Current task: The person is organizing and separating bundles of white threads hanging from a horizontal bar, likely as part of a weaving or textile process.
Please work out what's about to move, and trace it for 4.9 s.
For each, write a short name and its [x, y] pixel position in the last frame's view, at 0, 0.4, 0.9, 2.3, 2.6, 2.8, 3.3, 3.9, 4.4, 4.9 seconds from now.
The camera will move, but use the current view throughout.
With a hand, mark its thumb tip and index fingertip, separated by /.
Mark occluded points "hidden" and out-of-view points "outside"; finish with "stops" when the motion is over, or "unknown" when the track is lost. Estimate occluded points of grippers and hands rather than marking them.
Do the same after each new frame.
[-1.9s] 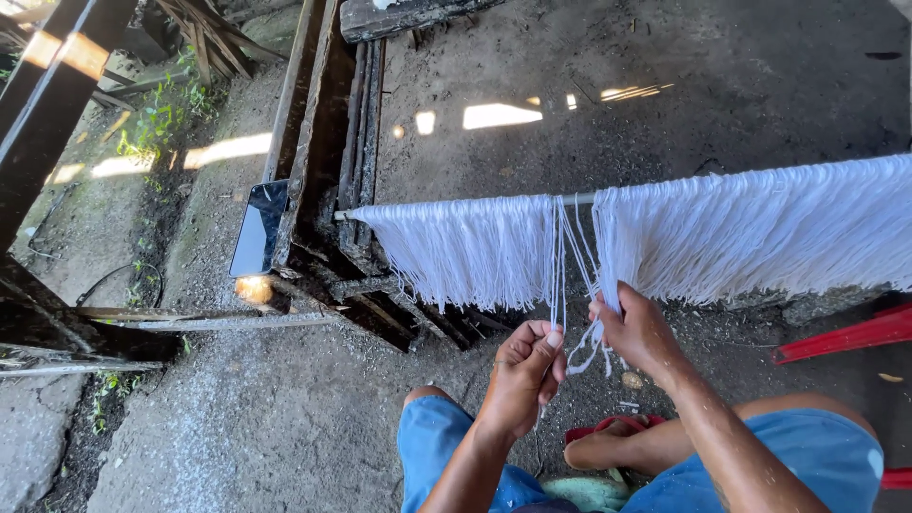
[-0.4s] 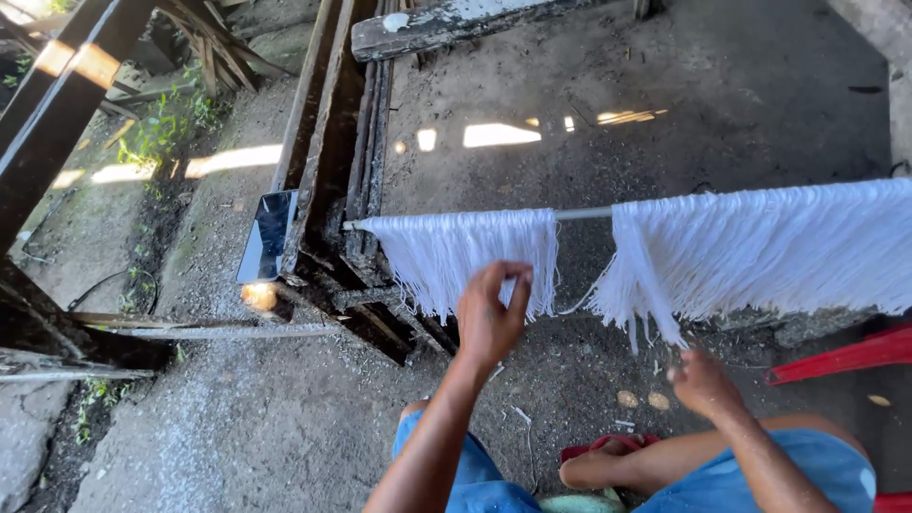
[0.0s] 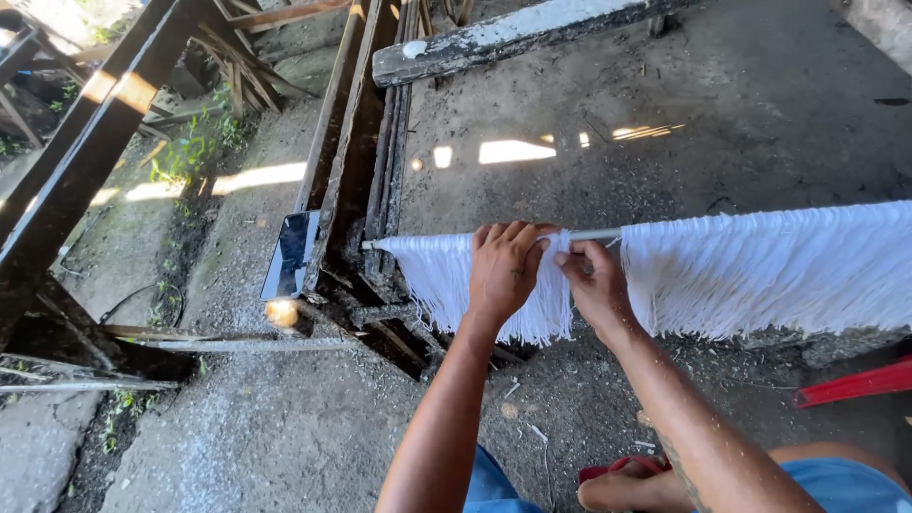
bunch of white threads: [556, 282] [605, 279] [611, 301] [618, 299] [609, 314] [608, 312] [605, 302] [557, 278] [581, 298] [614, 288]
left hand: [548, 243]/[552, 233] [564, 253]/[549, 233] [604, 318]/[596, 304] [559, 358]/[556, 364] [615, 356]/[607, 354] [602, 346]/[603, 357] [598, 418]/[600, 437] [541, 245]/[551, 226] [550, 251]/[544, 231] [551, 254]/[550, 225]
right hand: [564, 255]/[570, 243] [602, 239]/[602, 228] [602, 399]/[582, 420] [636, 353]/[636, 355] [608, 383]/[605, 389] [613, 390]/[601, 403] [637, 414]/[644, 429] [569, 245]/[569, 238] [572, 251]/[568, 242] [615, 254]/[600, 256]

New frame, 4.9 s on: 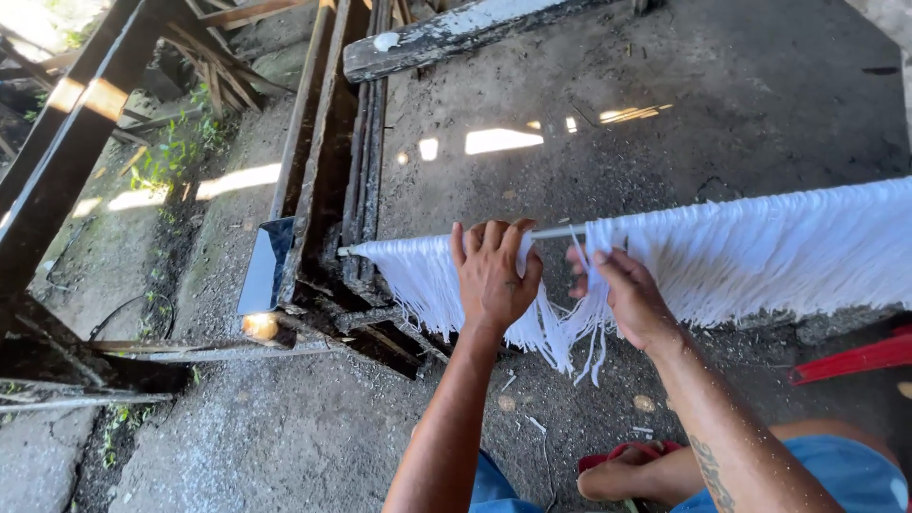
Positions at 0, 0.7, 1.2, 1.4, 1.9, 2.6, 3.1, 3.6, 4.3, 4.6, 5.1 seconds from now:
bunch of white threads: [596, 288] [598, 309] [585, 317] [594, 317] [590, 321] [594, 326] [578, 313] [593, 317] stops
left hand: [532, 254]/[529, 224] [617, 351]/[612, 350] [602, 363]/[599, 364] [614, 364]/[609, 366] [609, 371]/[603, 373] [620, 387]/[606, 406] [549, 365]/[551, 370] [573, 363]/[567, 364] [565, 362]/[570, 368] [576, 367]/[573, 369] [577, 350]/[574, 356]
right hand: [598, 250]/[583, 252] [618, 413]/[608, 410] [621, 359]/[623, 362] [606, 386]/[612, 386] [624, 365]/[618, 365] [617, 334]/[602, 331] [631, 342]/[615, 340] [601, 353]/[596, 352] [578, 352]/[577, 350] [577, 351]/[575, 342] [573, 342]/[574, 340]

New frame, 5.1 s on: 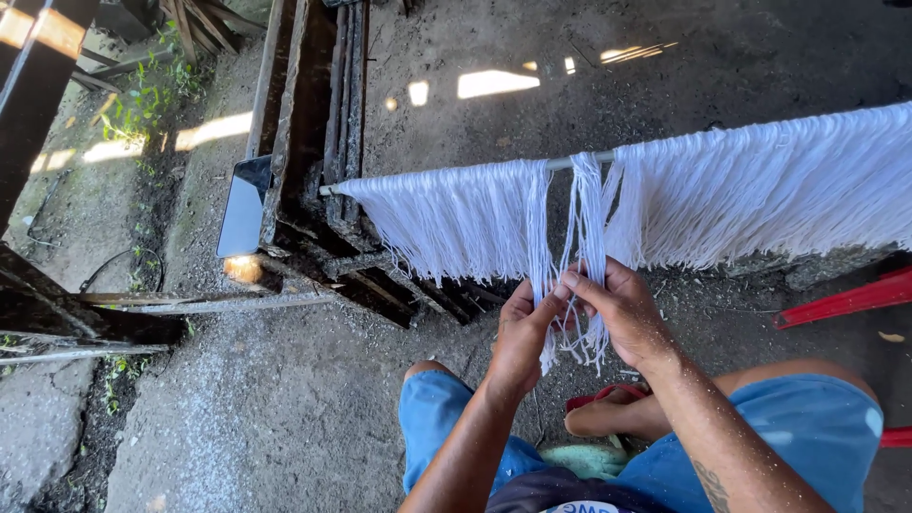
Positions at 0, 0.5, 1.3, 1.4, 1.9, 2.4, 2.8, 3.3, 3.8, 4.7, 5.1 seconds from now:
bunch of white threads: [581, 245] [587, 242] [563, 245] [563, 249] [581, 249] [582, 249] [598, 238] [579, 244] [598, 214] [629, 219] [623, 217]
left hand: [567, 283]/[564, 290] [562, 302]/[553, 316] [558, 306]/[569, 318] [557, 314]/[562, 331] [570, 309]/[566, 309] [554, 312]/[550, 316] [544, 332]/[550, 362] [565, 382]/[563, 375] [476, 169]/[455, 168] [488, 180]/[458, 174] [487, 178]/[455, 172]
right hand: [563, 275]/[565, 274] [587, 277]/[580, 284] [559, 272]/[566, 281] [561, 287]/[561, 288] [562, 289]/[569, 291] [573, 296]/[580, 303] [604, 264]/[602, 258] [585, 314]/[579, 332] [744, 173]/[800, 147] [746, 168]/[769, 155] [619, 193]/[622, 206]

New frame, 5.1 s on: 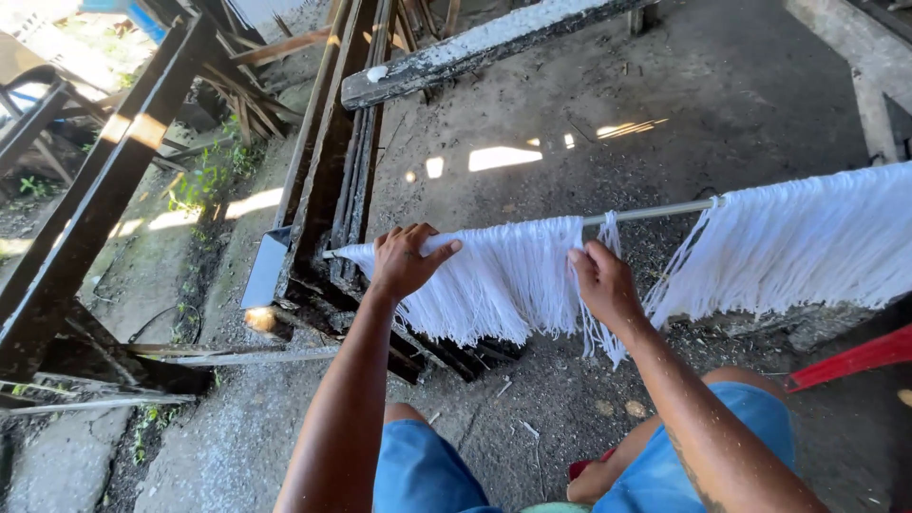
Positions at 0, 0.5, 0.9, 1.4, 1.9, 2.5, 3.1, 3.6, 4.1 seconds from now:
bunch of white threads: [577, 278] [580, 290] [573, 269] [572, 293] [573, 299] [583, 298] [579, 297] [585, 302] [585, 304]
left hand: [458, 245]/[435, 241] [457, 247]/[437, 226] [569, 305]/[580, 310] [573, 350]/[566, 352] [565, 347]/[569, 351] [564, 351]/[566, 349] [550, 346]/[553, 354] [554, 352]/[555, 359] [572, 367]/[574, 374]
right hand: [574, 257]/[580, 269] [586, 338]/[582, 353] [592, 355]/[588, 314] [604, 344]/[594, 347] [581, 347]/[577, 340] [600, 348]/[603, 351] [599, 346]/[595, 346] [591, 359]/[592, 360] [586, 359]/[583, 360]

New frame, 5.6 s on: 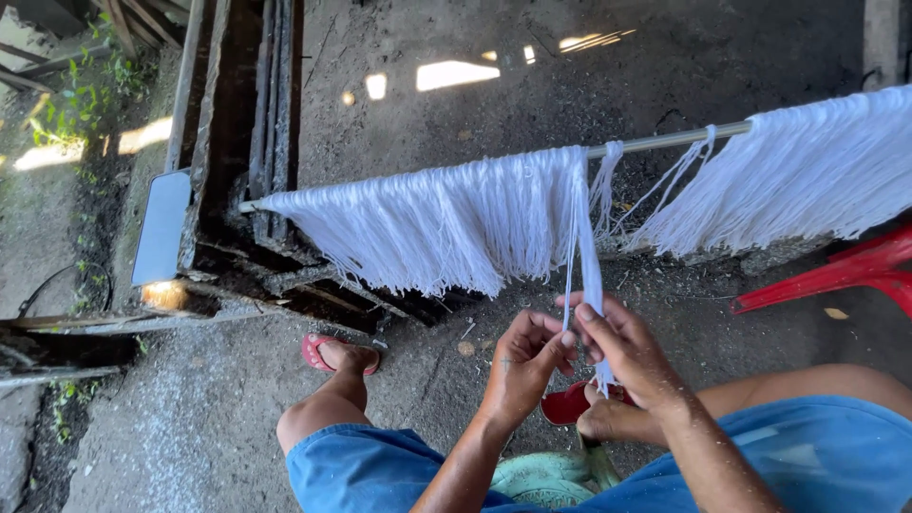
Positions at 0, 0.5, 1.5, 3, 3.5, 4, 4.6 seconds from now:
bunch of white threads: [586, 256] [585, 207] [589, 220] [579, 216] [577, 210] [574, 218] [584, 227]
left hand: [573, 333]/[568, 327] [507, 207]/[502, 190] [599, 233]/[609, 231] [564, 268]/[578, 272] [559, 266]/[574, 269] [562, 274]/[574, 271] [579, 277]/[594, 275]
right hand: [580, 310]/[563, 305] [685, 196]/[706, 163] [573, 312]/[567, 337] outside outside unknown

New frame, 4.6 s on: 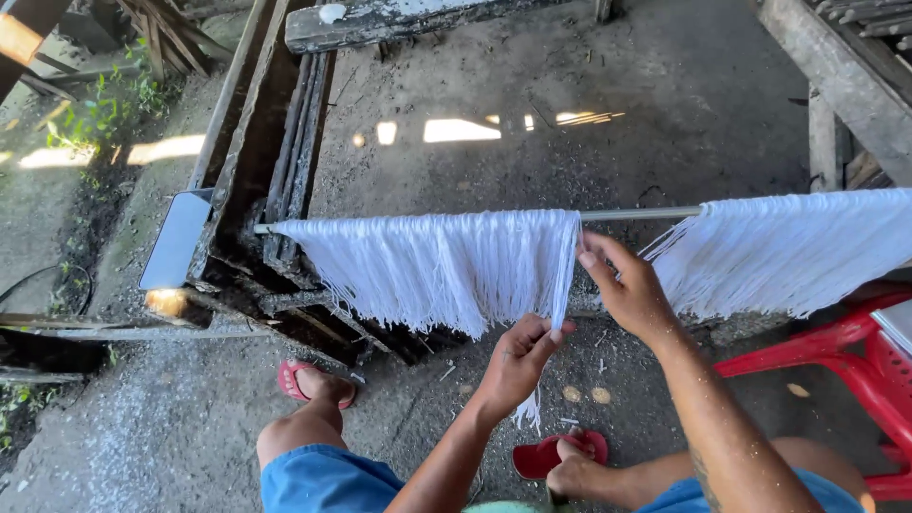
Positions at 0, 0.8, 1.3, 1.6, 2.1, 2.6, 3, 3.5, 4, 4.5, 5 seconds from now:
bunch of white threads: [564, 282] [570, 288] [579, 292] [578, 291] [568, 289] [573, 294] [576, 285] [548, 290] [690, 257] [611, 249] [595, 284]
left hand: [557, 326]/[571, 326] [568, 335]/[562, 333] [561, 336]/[556, 338] [541, 336]/[542, 340] [542, 361]/[542, 374] [549, 357]/[547, 368] [525, 365]/[530, 391] [517, 363]/[513, 350] [687, 242]/[667, 223] [623, 241]/[616, 238] [597, 329]/[607, 342]
right hand: [586, 260]/[581, 240] [568, 328]/[562, 326] [575, 333]/[572, 331] [593, 326]/[592, 331] [574, 324]/[555, 334] [558, 349]/[554, 352] [587, 329]/[587, 336] [518, 398]/[521, 416] [561, 409]/[566, 413] [560, 406]/[563, 408] [621, 297]/[606, 281]

